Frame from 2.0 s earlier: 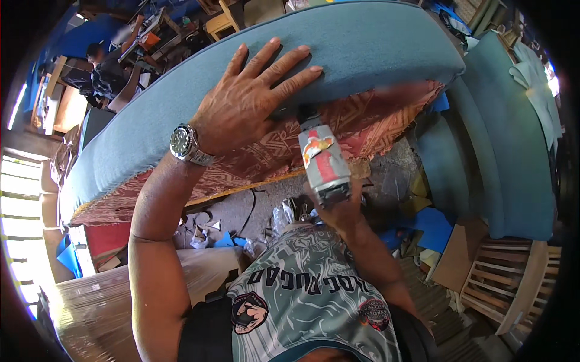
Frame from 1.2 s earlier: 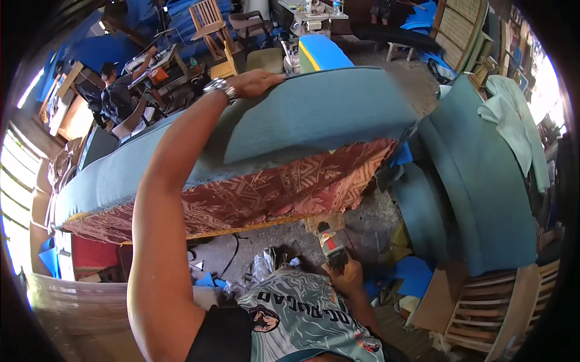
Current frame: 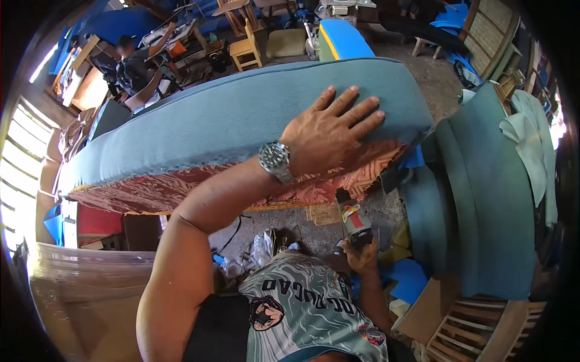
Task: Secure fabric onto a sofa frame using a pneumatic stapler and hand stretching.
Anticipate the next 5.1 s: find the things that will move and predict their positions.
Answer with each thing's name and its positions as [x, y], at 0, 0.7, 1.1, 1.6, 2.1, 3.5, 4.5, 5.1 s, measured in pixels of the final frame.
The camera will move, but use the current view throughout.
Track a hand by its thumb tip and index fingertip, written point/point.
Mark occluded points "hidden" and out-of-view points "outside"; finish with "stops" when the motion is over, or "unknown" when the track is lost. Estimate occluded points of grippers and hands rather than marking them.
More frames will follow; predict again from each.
grey and red pneumatic stapler: [355, 222] [361, 223] [345, 223] [474, 214] [439, 80] [348, 35] [358, 29] hidden
teal sofa backrest cover fabric: [249, 116] [261, 123] [260, 110] [279, 118] [279, 118] [284, 134] [276, 133] [268, 126]
left hand: [362, 141]/[382, 110] [327, 93]/[338, 71] [329, 145]/[356, 118] [295, 183]/[313, 165] [265, 181]/[283, 161] [289, 173]/[284, 167] [301, 171]/[305, 160] [264, 173]/[267, 173]
right hand: [336, 246]/[351, 236] [339, 245]/[346, 241] [328, 235]/[331, 230] [451, 225]/[440, 226] [436, 99]/[436, 86] [344, 48]/[332, 39] [227, 99]/[199, 101] [348, 143]/[277, 145]

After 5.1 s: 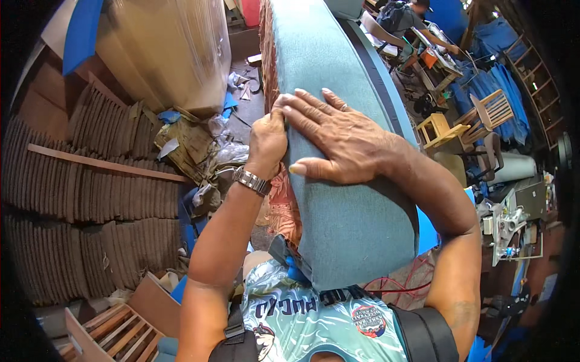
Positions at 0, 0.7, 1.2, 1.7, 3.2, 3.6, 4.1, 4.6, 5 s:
grey and red pneumatic stapler: hidden hidden [442, 199] [443, 198] [316, 185] [238, 266] [246, 226] [246, 180] [264, 163]
teal sofa backrest cover fabric: [331, 113] [324, 132] [309, 121] [332, 120] [334, 89] [334, 89] [326, 84] [328, 88] [329, 90]
left hand: [275, 102]/[282, 114] [270, 126]/[273, 114] [268, 134]/[264, 124] [274, 117]/[280, 110] [252, 60]/[265, 69] [373, 66]/[370, 62] [360, 123]/[394, 122] [303, 121]/[340, 126] [295, 121]/[340, 126]
right hand: [296, 168]/[295, 103] [286, 114]/[278, 85] [450, 199]/[460, 191] [440, 208]/[448, 212] [278, 190]/[288, 169] [224, 297]/[243, 261] [207, 227]/[234, 226] [220, 162]/[237, 166] [235, 156]/[261, 156]

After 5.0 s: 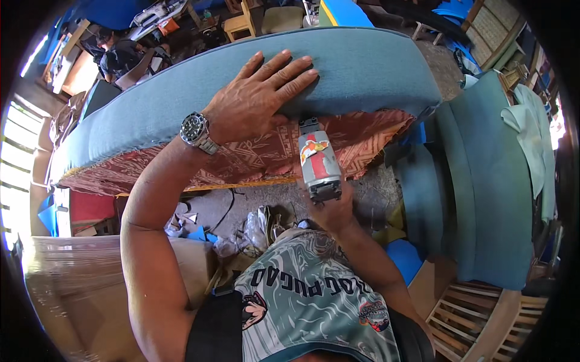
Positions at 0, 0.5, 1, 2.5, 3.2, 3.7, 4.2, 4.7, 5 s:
grey and red pneumatic stapler: [319, 163] [297, 166] [405, 198] [336, 18] [346, 12] stops
teal sofa backrest cover fabric: [245, 91] [248, 95] [316, 72] [308, 85] [292, 114] [299, 123] [330, 85] [295, 106] [294, 102]
left hand: [284, 123]/[313, 70] [242, 71]/[293, 60] [234, 58]/[242, 36] [373, 126]/[365, 119] [370, 166]/[344, 169] [367, 180]/[342, 179] [370, 168]/[346, 162] [337, 140]/[332, 128] [334, 145]/[321, 139]
right hand: [306, 197]/[317, 163] [294, 200]/[305, 168] [404, 209]/[409, 198] [347, 25]/[335, 15] [291, 63]/[282, 88] [406, 38]/[391, 37] [406, 51]/[402, 55] [257, 38]/[235, 62] [268, 53]/[231, 60]

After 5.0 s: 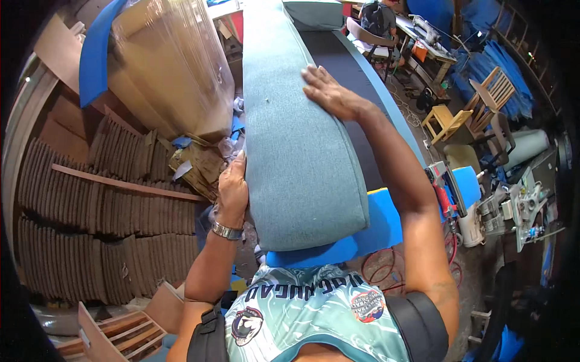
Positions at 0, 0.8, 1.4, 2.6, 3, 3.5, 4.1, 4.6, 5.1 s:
grey and red pneumatic stapler: [444, 188] [444, 188] [444, 188] [444, 188] [443, 180] [452, 185] [399, 360] [187, 259] [229, 198]
teal sofa backrest cover fabric: [295, 136] [294, 135] [287, 121] [304, 127] [277, 127] [300, 122] [288, 114] [292, 107] [292, 104]
left hand: [239, 155]/[253, 152] [246, 162]/[256, 173] [241, 135]/[255, 133] [231, 162]/[228, 154] [241, 161]/[240, 148] [263, 142]/[272, 151] [260, 157]/[264, 166] [263, 170]/[255, 179] [266, 171]/[260, 178]
right hand: [306, 87]/[307, 72] [259, 132]/[259, 94] [270, 212]/[250, 159] [380, 230]/[376, 186] [426, 192]/[440, 181] [446, 194]/[455, 204] outside/[394, 358] [169, 236]/[183, 241] [210, 180]/[212, 190]

